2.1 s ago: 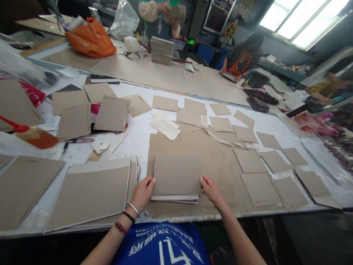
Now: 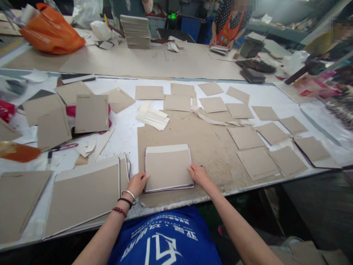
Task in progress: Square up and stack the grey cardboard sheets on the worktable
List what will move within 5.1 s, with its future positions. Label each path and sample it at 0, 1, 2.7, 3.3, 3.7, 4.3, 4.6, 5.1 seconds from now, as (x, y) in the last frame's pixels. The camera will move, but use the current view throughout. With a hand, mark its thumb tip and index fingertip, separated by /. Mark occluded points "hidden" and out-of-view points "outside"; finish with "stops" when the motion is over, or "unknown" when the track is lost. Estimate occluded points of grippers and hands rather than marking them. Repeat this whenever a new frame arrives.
left hand: (148, 176)/(145, 181) (148, 176)/(146, 181) (147, 176)/(147, 178) (145, 182)/(161, 172) (147, 182)/(161, 172) (143, 176)/(147, 170) (145, 172)/(148, 167) (151, 174)/(153, 174)
right hand: (188, 169)/(190, 171) (188, 169)/(190, 171) (189, 168)/(190, 171) (189, 170)/(191, 171) (174, 164)/(176, 151) (188, 161)/(189, 156) (189, 156)/(190, 153) (193, 159)/(193, 158)

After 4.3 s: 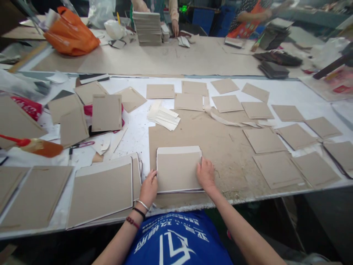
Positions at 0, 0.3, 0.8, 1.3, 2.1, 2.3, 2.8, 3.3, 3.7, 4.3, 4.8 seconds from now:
grey cardboard sheet: (179, 170) (180, 171) (182, 176) (194, 180) (192, 181) (194, 184) (232, 188) (249, 188) (244, 186) (256, 178) (241, 181)
left hand: (154, 177)/(158, 171) (156, 174)/(158, 168) (164, 178)/(165, 176) (176, 181)/(173, 178) (171, 185)/(174, 179) (173, 186)/(176, 180) (211, 179)/(206, 176) (239, 163)/(238, 163) (238, 165)/(240, 166) (239, 161)/(230, 161) (228, 195)/(222, 200)
right hand: (199, 164)/(200, 158) (201, 159)/(202, 155) (207, 164)/(206, 163) (218, 169)/(216, 167) (219, 177)/(218, 176) (222, 182)/(220, 181) (258, 192)/(246, 188) (255, 215)/(237, 211) (243, 213)/(228, 212) (266, 199)/(258, 197) (246, 161)/(247, 163)

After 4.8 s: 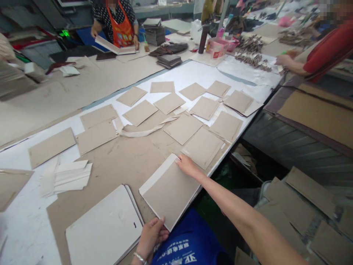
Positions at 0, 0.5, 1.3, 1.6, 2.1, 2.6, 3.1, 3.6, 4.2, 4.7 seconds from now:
grey cardboard sheet: (170, 191) (171, 189) (173, 185) (173, 186) (173, 185) (160, 197) stops
grey cardboard sheet: (203, 146) (203, 146) (202, 149) (202, 148) (210, 147) (176, 162) (34, 253) outside (100, 237) (109, 233)
left hand: (168, 215)/(166, 224) (163, 214)/(165, 223) (171, 197)/(171, 191) (169, 205)/(169, 197) (170, 207)/(171, 198) (124, 241)/(132, 232) outside outside outside outside
right hand: (175, 160)/(177, 162) (196, 157)/(195, 156) (206, 143)/(213, 138) (206, 143)/(215, 135) (218, 140)/(221, 138) (195, 163)/(198, 155) outside outside (123, 217)/(132, 218) (133, 213)/(138, 217)

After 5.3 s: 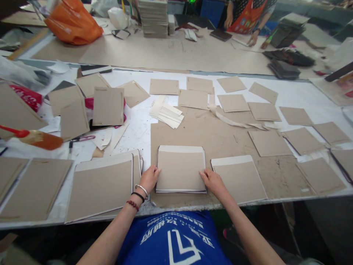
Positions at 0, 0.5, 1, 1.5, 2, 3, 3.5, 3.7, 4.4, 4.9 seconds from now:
left hand: (159, 170)/(158, 174) (159, 170)/(157, 175) (159, 169)/(157, 175) (160, 170)/(158, 175) (159, 170)/(158, 175) (158, 174)/(170, 166) (169, 179)/(169, 164) (172, 193)/(170, 166) (172, 190)/(170, 167) (171, 189)/(170, 167)

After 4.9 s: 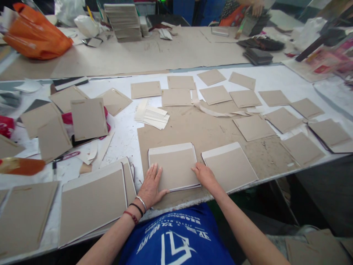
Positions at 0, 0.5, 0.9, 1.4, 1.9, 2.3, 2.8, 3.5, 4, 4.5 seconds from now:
grey cardboard sheet: (173, 169) (174, 169) (173, 169) (173, 169) (174, 169) (171, 170) (173, 169) (172, 169) (193, 156) (224, 154)
left hand: (166, 189)/(162, 168) (167, 189)/(162, 168) (166, 190)/(163, 173) (156, 192)/(162, 174) (152, 193)/(161, 178) (153, 191)/(161, 178) (165, 177)/(164, 169) (158, 172)/(150, 163) (172, 161)/(173, 160) (209, 159)/(211, 162)
right hand: (194, 169)/(195, 171) (194, 168)/(195, 171) (194, 168)/(195, 171) (194, 168)/(195, 171) (193, 169)/(195, 171) (177, 168)/(180, 154) (172, 171)/(174, 156) (190, 154)/(191, 148) (215, 138)/(216, 131) (254, 145)/(253, 145)

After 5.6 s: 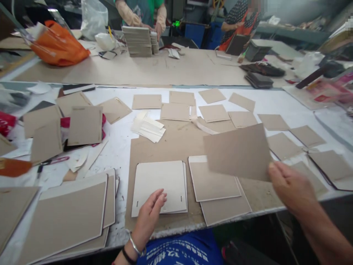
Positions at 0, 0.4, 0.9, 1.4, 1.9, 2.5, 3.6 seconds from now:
grey cardboard sheet: (239, 152) (161, 186) (159, 189) stops
left hand: (163, 196)/(164, 191) (133, 203)/(135, 201) (133, 201)/(132, 205) stops
right hand: (270, 168)/(274, 178) (188, 188)/(190, 197) (185, 193)/(185, 200) (184, 194)/(185, 197) stops

